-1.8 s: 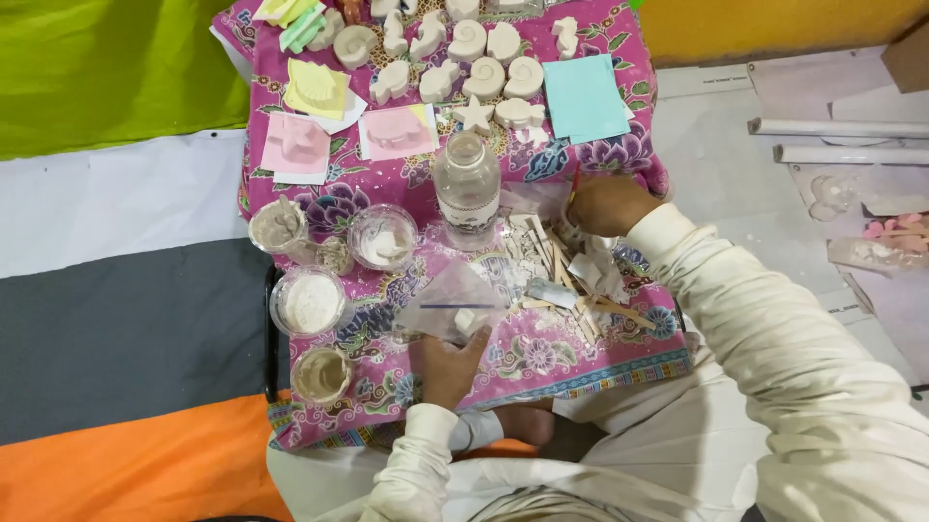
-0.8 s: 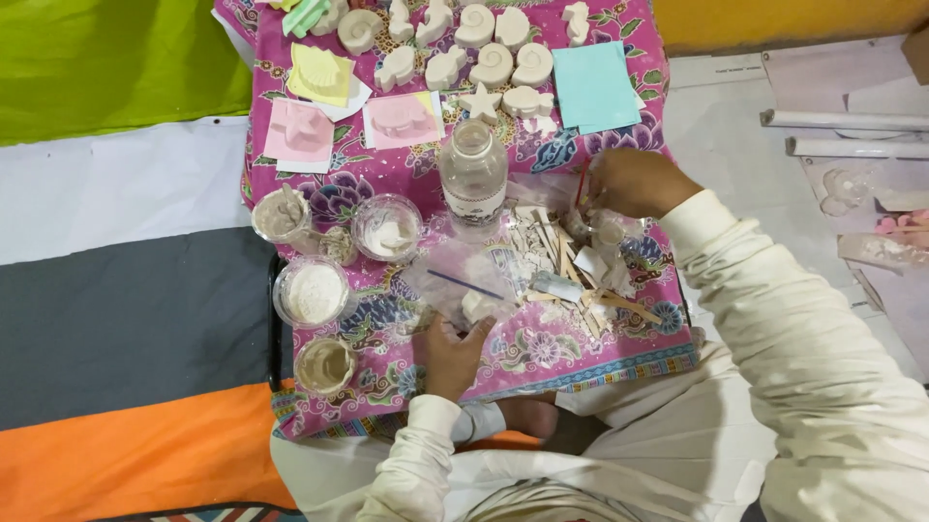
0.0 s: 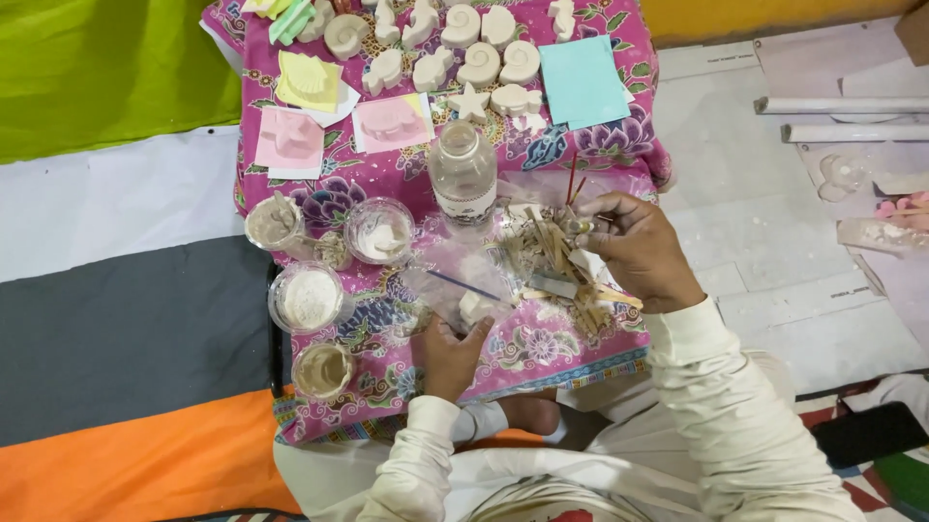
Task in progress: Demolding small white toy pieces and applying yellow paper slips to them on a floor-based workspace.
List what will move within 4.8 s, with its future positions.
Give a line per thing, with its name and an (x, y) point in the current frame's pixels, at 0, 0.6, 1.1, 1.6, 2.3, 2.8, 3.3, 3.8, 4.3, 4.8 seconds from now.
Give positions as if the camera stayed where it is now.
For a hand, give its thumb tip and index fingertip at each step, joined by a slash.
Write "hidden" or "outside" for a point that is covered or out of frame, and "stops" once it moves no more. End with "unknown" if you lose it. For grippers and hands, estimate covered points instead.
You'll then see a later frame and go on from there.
clear plastic bag with blue brush and white toy: (462, 287) (477, 291) (476, 294) (475, 294) (483, 293) (479, 287) (447, 248) (477, 253) (481, 274) (493, 290)
small strip of paint pots: (582, 226) (517, 255) (472, 252) (468, 252) (486, 259) hidden hidden hidden hidden hidden
left hand: (489, 327)/(468, 312) (492, 325)/(474, 309) (497, 325)/(478, 310) (499, 323)/(477, 310) (493, 326)/(474, 318) (494, 326)/(476, 318) (468, 305)/(455, 287) (445, 274)/(459, 283) (498, 293)/(423, 211) (494, 276)/(426, 188)
right hand: (574, 242)/(581, 209) (513, 268)/(517, 241) (480, 254)/(478, 235) (477, 257)/(477, 238) (494, 264)/(488, 258) (497, 270)/(488, 243) (501, 264)/(485, 211) (502, 245)/(506, 248) (489, 256)/(496, 261) (507, 275)/(509, 288)

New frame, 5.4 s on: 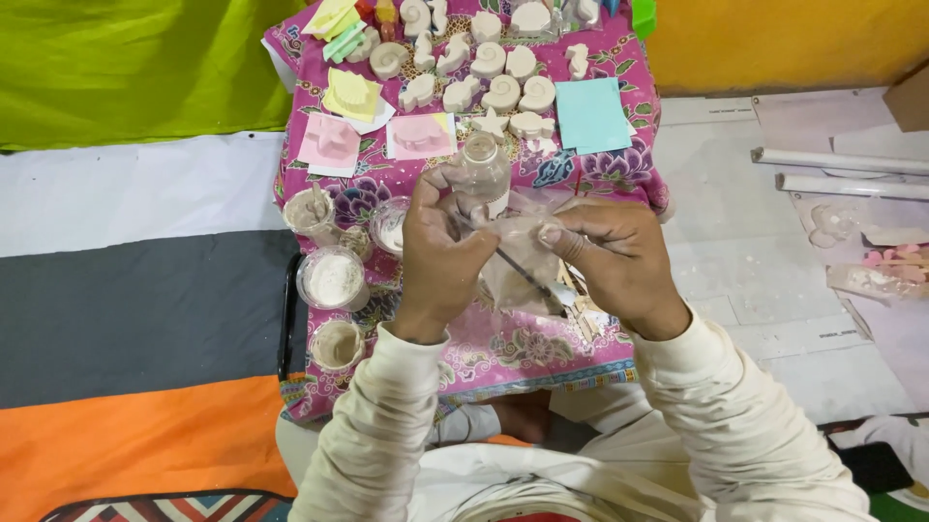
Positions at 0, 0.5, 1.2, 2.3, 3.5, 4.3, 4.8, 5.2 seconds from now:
clear plastic bag with blue brush and white toy: (523, 258) (532, 240) (513, 227) (509, 232) (493, 207) (505, 209) (534, 153) (550, 149)
left hand: (489, 233)/(469, 179) (497, 211)/(485, 212) (494, 188)/(483, 185) (486, 207)/(479, 191) (467, 179)/(462, 168) (488, 244)/(467, 139) (538, 269)/(525, 243) (530, 262)/(524, 230)
right hand: (544, 234)/(541, 248) (591, 180)/(575, 193) (583, 191)/(569, 149) (590, 214)/(561, 205) (563, 170)/(545, 96) (554, 123)/(553, 128) (599, 61)/(594, 56) (635, 32)/(664, 41)

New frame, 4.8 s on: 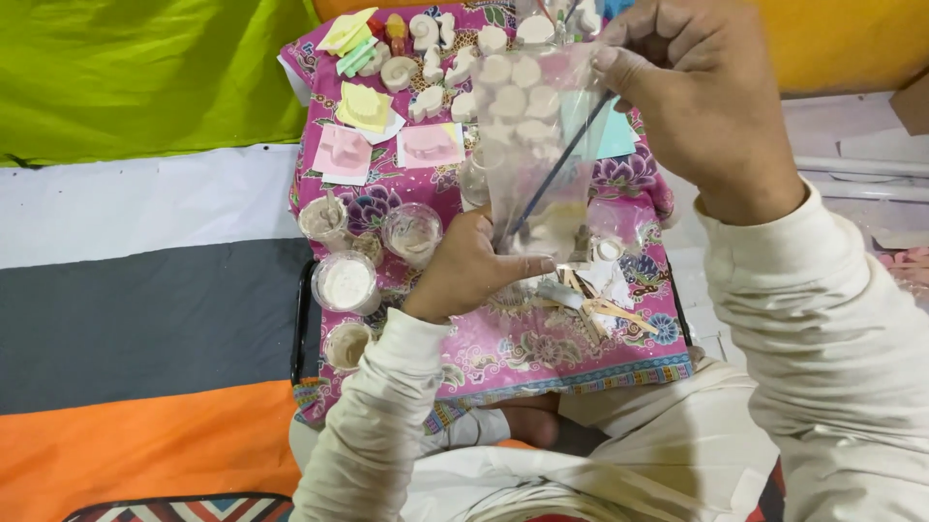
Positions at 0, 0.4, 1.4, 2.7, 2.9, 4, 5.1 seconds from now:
clear plastic bag with blue brush and white toy: (540, 152) (555, 148) (556, 158) (542, 245) (541, 256) (504, 261) (507, 264)
left hand: (546, 265)/(532, 240) (537, 258)/(531, 228) (539, 292)/(542, 230) (525, 233)/(519, 268) (521, 235)/(517, 230) (476, 246)/(465, 224) (488, 257)/(483, 241)
right hand: (600, 63)/(595, 58) (634, 35)/(662, 43) (588, 73)/(585, 67) (577, 202)/(539, 219) (575, 217)/(542, 221) (531, 254)/(529, 223) (534, 259)/(537, 236)

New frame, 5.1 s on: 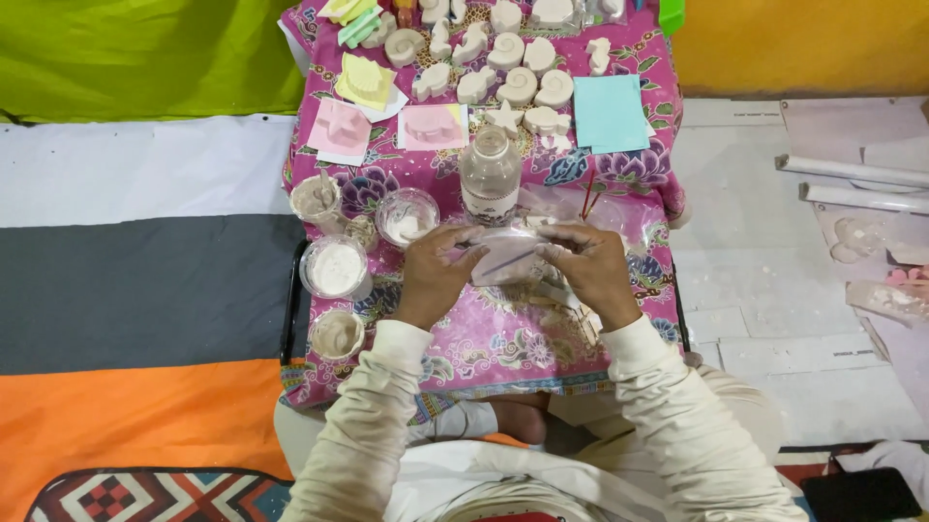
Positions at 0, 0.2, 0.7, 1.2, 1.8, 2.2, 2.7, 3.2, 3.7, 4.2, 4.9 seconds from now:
left hand: (489, 248)/(484, 231) (482, 247)/(482, 235) (485, 244)/(482, 238) (473, 243)/(490, 238) (476, 237)/(485, 232) (491, 264)/(489, 253) (493, 258)/(482, 258) (491, 256)/(485, 255) (484, 246)/(474, 257) (509, 258)/(500, 230) (517, 252)/(502, 259)
right hand: (537, 252)/(543, 228) (536, 250)/(541, 229) (538, 245)/(534, 236) (549, 246)/(529, 245) (541, 250)/(532, 238) (535, 263)/(528, 238) (533, 262)/(527, 245) (534, 257)/(527, 248) (538, 248)/(532, 249) (531, 245)/(526, 247) (519, 265)/(517, 251)

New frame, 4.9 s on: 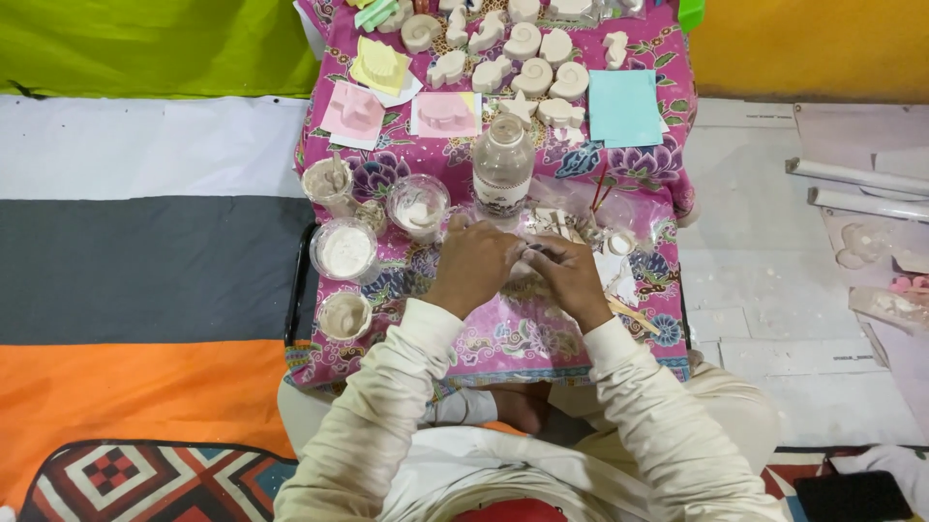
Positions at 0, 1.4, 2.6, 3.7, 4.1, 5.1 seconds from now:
left hand: (524, 244)/(508, 252) (510, 284)/(509, 294) (515, 297)/(505, 287) (529, 313)/(518, 293) (547, 254)/(495, 184) (517, 248)/(523, 241)
right hand: (525, 258)/(523, 244) (578, 190)/(577, 197) (564, 194)/(565, 203) (558, 205)/(563, 216) (547, 233)/(551, 243) (558, 250)/(554, 244)

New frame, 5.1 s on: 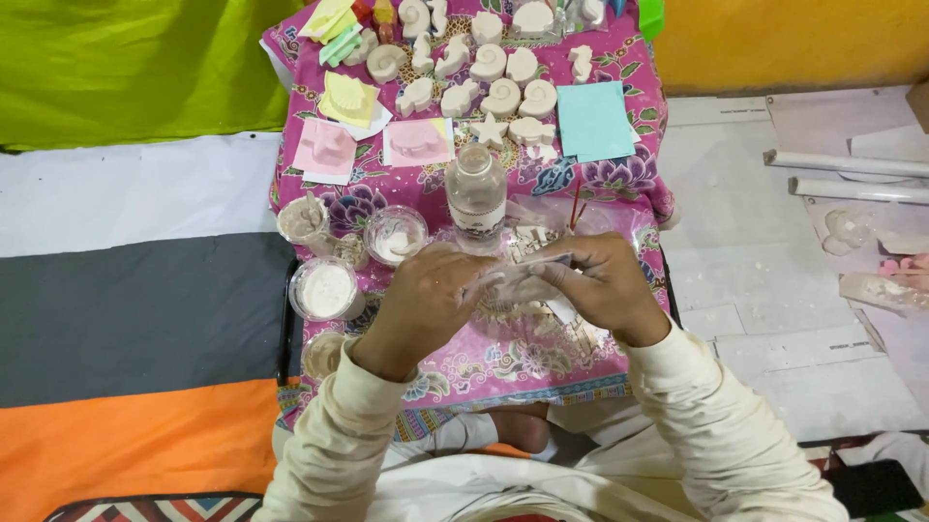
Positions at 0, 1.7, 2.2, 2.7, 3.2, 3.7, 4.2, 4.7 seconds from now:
clear plastic bag with blue brush and white toy: (515, 283) hidden outside outside stops

